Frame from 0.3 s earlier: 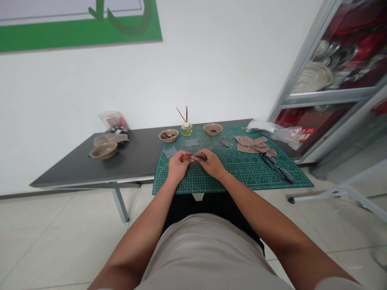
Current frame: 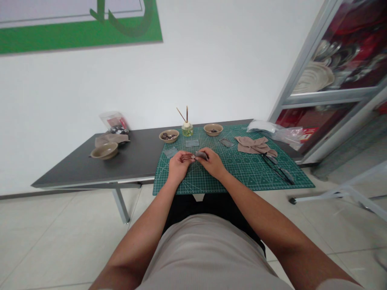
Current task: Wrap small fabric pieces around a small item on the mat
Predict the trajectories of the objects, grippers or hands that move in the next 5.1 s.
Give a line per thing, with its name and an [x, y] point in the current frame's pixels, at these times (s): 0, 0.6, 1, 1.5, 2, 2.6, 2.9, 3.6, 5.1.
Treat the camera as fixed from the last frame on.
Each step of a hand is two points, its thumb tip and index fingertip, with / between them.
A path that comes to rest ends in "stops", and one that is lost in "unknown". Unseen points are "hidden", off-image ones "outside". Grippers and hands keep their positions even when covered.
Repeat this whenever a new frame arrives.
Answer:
right hand: [197, 157]/[198, 156] [196, 158]/[197, 157] [200, 156]/[199, 154] [198, 158]/[194, 156] [198, 163]/[191, 155] [200, 163]/[191, 154] [200, 162]/[191, 154] [200, 161]/[191, 154] [194, 159]/[197, 144]

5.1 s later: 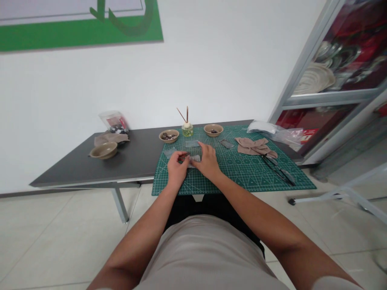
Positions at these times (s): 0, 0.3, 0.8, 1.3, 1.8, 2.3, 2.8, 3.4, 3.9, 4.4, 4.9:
brown square sheet: [195, 160] [195, 164] [194, 166] [192, 166] stops
left hand: [188, 156]/[187, 154] [192, 159]/[193, 159] [190, 166]/[193, 165] [187, 167]/[190, 163] [186, 166]/[191, 166] stops
right hand: [193, 160]/[196, 144] [194, 158]/[191, 156] [194, 164]/[192, 163] [193, 164]/[191, 167] [190, 165]/[188, 166] [191, 166]/[190, 166] stops

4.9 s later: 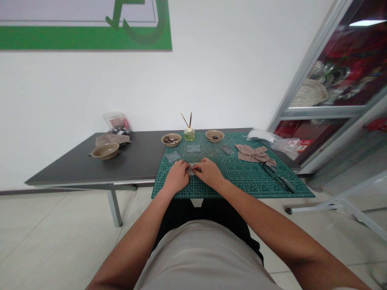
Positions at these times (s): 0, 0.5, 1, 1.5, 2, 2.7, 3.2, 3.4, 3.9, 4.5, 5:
brown square sheet: [191, 170] [192, 170] [197, 170] [194, 164] [209, 150] [203, 148] hidden hidden hidden [211, 149] [211, 149]
grey square sheet: [193, 148] [193, 148] [193, 148] [193, 148] [193, 148] [193, 148] [192, 148] [191, 148] [200, 147] [205, 153] [204, 155]
small dark workpiece: [188, 168] [189, 167] [191, 168] [182, 162] [189, 167] [189, 168] [189, 169] [189, 170] [188, 167] [196, 161] [195, 159]
left hand: [186, 170]/[191, 169] [186, 171]/[191, 169] [189, 170]/[193, 166] [184, 162]/[184, 160] [191, 169]/[191, 167] [193, 170]/[193, 168] [193, 172]/[193, 169] [193, 172]/[193, 169] [190, 170]/[191, 167] [198, 162]/[197, 162] [197, 161]/[196, 162]
right hand: [194, 169]/[194, 172] [193, 168]/[193, 171] [193, 174]/[191, 166] [199, 166]/[198, 167] [215, 146]/[213, 143] [200, 151]/[201, 144] unknown

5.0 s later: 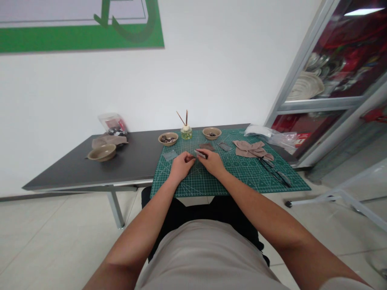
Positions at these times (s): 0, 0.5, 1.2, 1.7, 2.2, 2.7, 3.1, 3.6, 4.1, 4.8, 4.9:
grey square sheet: [200, 154] [198, 156] [191, 160] [191, 158] [193, 156] [192, 156] [194, 155] [195, 156] [192, 158] stops
right hand: [199, 156]/[196, 152] [199, 157]/[196, 153] [197, 165]/[188, 157] [195, 162]/[188, 155] [195, 161]/[189, 153] [195, 162]/[189, 153] [196, 159]/[191, 152] [197, 158]/[192, 152] [195, 163]/[188, 155] stops

